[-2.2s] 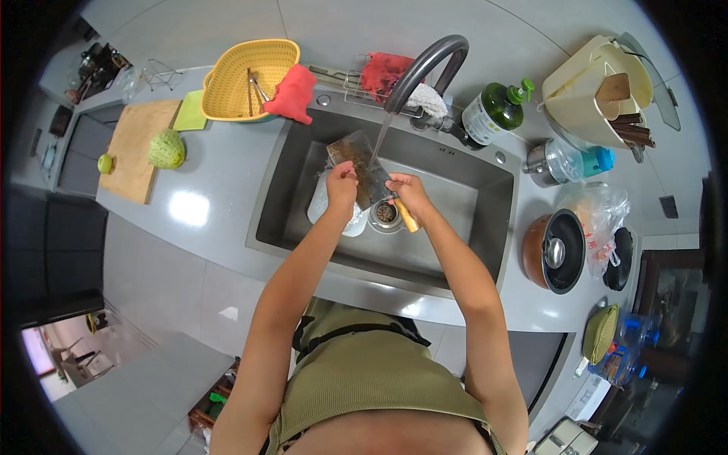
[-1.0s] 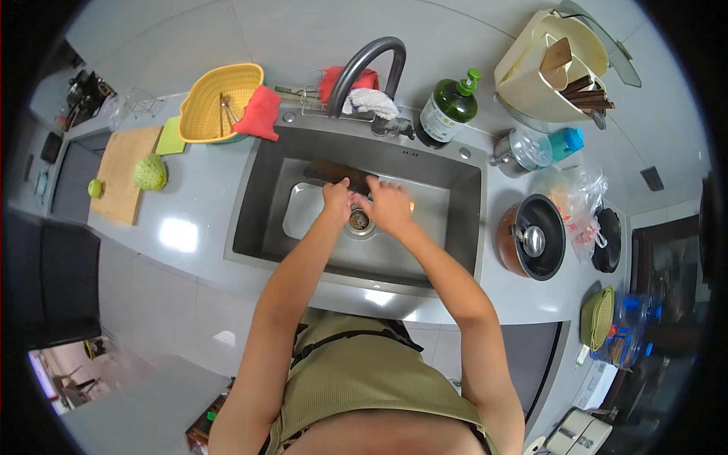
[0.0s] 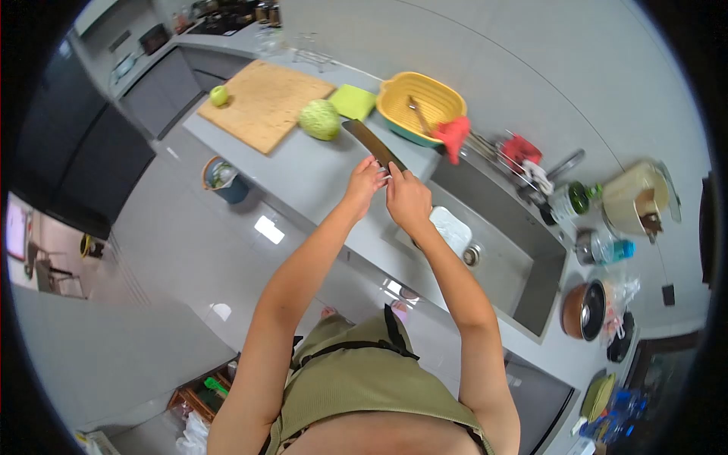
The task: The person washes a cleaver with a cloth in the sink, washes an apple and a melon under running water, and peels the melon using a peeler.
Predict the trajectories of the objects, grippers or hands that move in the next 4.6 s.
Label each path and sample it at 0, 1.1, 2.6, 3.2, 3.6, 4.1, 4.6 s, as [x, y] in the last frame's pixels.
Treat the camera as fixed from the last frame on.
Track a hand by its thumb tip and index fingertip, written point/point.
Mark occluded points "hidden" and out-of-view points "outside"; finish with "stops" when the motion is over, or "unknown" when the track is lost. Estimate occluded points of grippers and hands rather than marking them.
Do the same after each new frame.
cleaver with wooden handle: [377, 149] [277, 81] [282, 86] stops
green and red apple: [220, 96] [220, 96] [358, 147] [480, 220] [499, 217] [514, 231] [517, 227]
left hand: [374, 161]/[378, 155] [257, 87]/[263, 88] [355, 132]/[362, 138] [492, 201]/[489, 215] [509, 208]/[501, 214] [530, 223]/[516, 223] [530, 231]/[520, 218]
right hand: [390, 182]/[394, 166] [276, 96]/[276, 83] [363, 146]/[370, 141] [496, 217]/[496, 223] [516, 214]/[513, 220] [529, 228]/[523, 235] [533, 223]/[527, 229]

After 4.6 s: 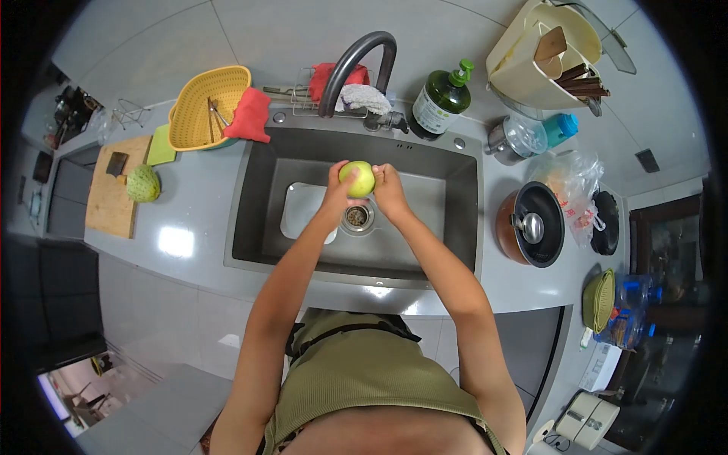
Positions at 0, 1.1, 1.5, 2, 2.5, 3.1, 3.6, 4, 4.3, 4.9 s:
green and red apple: [357, 179] [376, 155] [379, 154] [324, 159] [320, 155] [327, 156] [330, 157] [332, 158] [331, 159] [323, 162]
left hand: [366, 182]/[355, 166] [369, 143]/[373, 144] [372, 142]/[377, 144] [307, 153]/[318, 151] [302, 143]/[312, 141] [321, 153]/[321, 145] [326, 160]/[327, 147] [328, 160]/[329, 146] [324, 150]/[327, 144] [312, 148]/[327, 158]
right hand: [377, 163]/[375, 172] [405, 126]/[409, 124] [407, 127]/[410, 127] [319, 155]/[325, 140] [323, 142]/[320, 137] [325, 145]/[324, 137] [330, 145]/[329, 138] [333, 146]/[330, 139] [334, 143]/[328, 141] [322, 143]/[318, 144]

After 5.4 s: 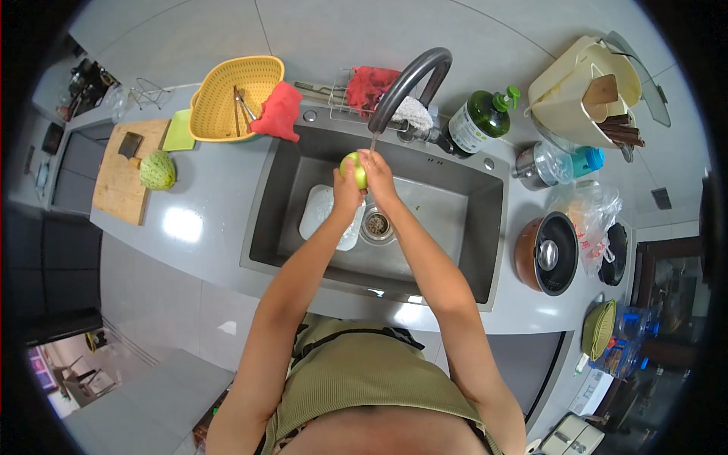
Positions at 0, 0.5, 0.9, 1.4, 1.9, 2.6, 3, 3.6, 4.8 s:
green and red apple: [355, 171] [364, 174] [359, 154] [344, 146] [358, 162] [352, 161] [353, 165] [354, 158] [349, 164]
left hand: [349, 159]/[356, 172] [365, 161]/[353, 160] [365, 144]/[346, 138] [352, 135]/[334, 129] [341, 148]/[361, 157] [350, 152]/[349, 156] [341, 147]/[351, 161] [337, 145]/[350, 159] [340, 145]/[345, 158]
right hand: [362, 154]/[356, 153] [381, 156]/[366, 155] [384, 135]/[381, 127] [359, 116]/[360, 116] [370, 147]/[359, 144] [363, 142]/[353, 142] [357, 142]/[349, 146] [348, 147]/[347, 146] [356, 139]/[344, 143]

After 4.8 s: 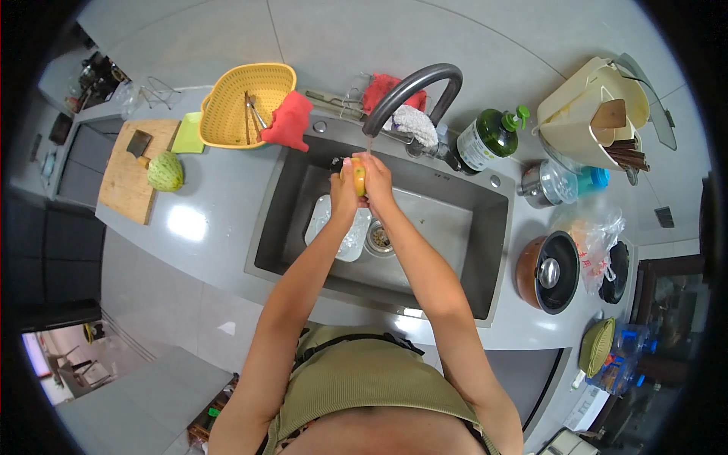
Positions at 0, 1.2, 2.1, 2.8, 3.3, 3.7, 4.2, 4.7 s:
green and red apple: [357, 177] [403, 183] [359, 173] [239, 188] stops
green speckled melon: [165, 172] [165, 172] [165, 172] [165, 172] [165, 172] [165, 173] [166, 181] [332, 190]
left hand: [350, 160]/[354, 172] [408, 174]/[395, 173] [360, 182]/[339, 165] [234, 194]/[232, 187] [188, 187]/[184, 183] [152, 179]/[150, 181] [146, 190]/[145, 184] [306, 179]/[300, 165]
right hand: [365, 154]/[354, 157] [421, 175]/[411, 168] [371, 176]/[367, 157] [242, 182]/[250, 173] [196, 177]/[201, 164] [155, 172]/[169, 148] [161, 185]/[175, 158] [340, 194]/[358, 181]

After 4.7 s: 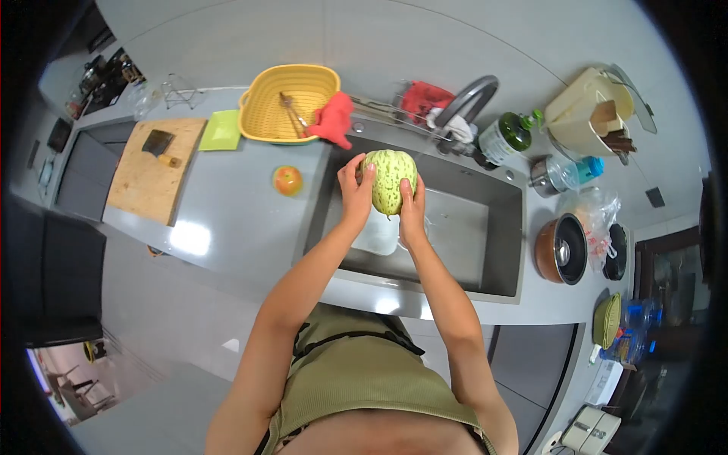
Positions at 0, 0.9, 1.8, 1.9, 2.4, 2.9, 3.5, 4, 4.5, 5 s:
green speckled melon: [389, 180] [406, 166] [403, 166] [402, 167] [402, 170] [400, 171] [401, 168] [395, 172] [399, 168] [400, 176]
left hand: [371, 167]/[360, 156] [419, 174]/[389, 149] [395, 156]/[387, 151] [394, 157]/[385, 152] [394, 158]/[387, 153] [410, 165]/[387, 149] [404, 159]/[378, 152] [377, 158]/[400, 162] [400, 162]/[375, 166] [402, 172]/[376, 167]
right hand: [405, 180]/[412, 171] [423, 143]/[408, 148] [408, 161]/[410, 148] [404, 158]/[410, 147] [402, 164]/[409, 150] [414, 151]/[411, 149] [418, 146]/[405, 148] [397, 175]/[400, 147] [419, 145]/[412, 146] [414, 150]/[410, 150]

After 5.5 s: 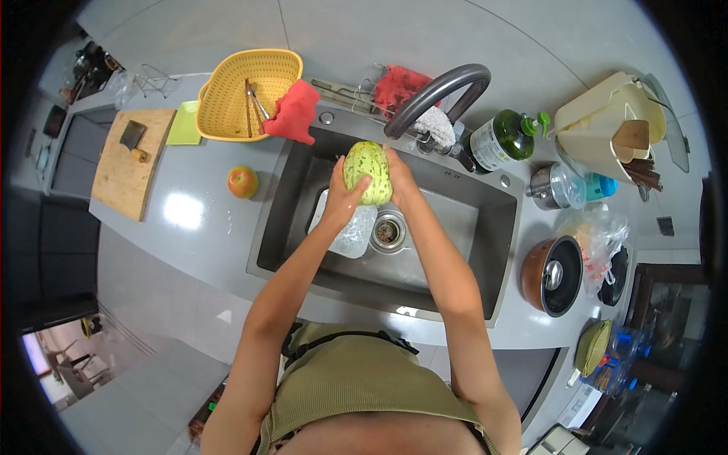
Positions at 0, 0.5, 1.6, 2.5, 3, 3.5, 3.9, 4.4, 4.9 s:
green speckled melon: [367, 173] [361, 180] [367, 175] [383, 207] [342, 227] stops
left hand: [364, 175]/[344, 160] [339, 157]/[369, 169] [348, 157]/[354, 165] [361, 192]/[382, 202] [328, 233]/[323, 224] [325, 235]/[323, 218] [317, 209]/[317, 196] [312, 90]/[314, 74] [303, 91]/[307, 78]
right hand: [384, 145]/[371, 153] [368, 162]/[367, 147] [389, 159]/[391, 149] [383, 222]/[406, 187] [336, 225]/[361, 212] [328, 220]/[357, 209] [333, 199]/[345, 181] [322, 92]/[325, 77] [329, 88]/[331, 78]

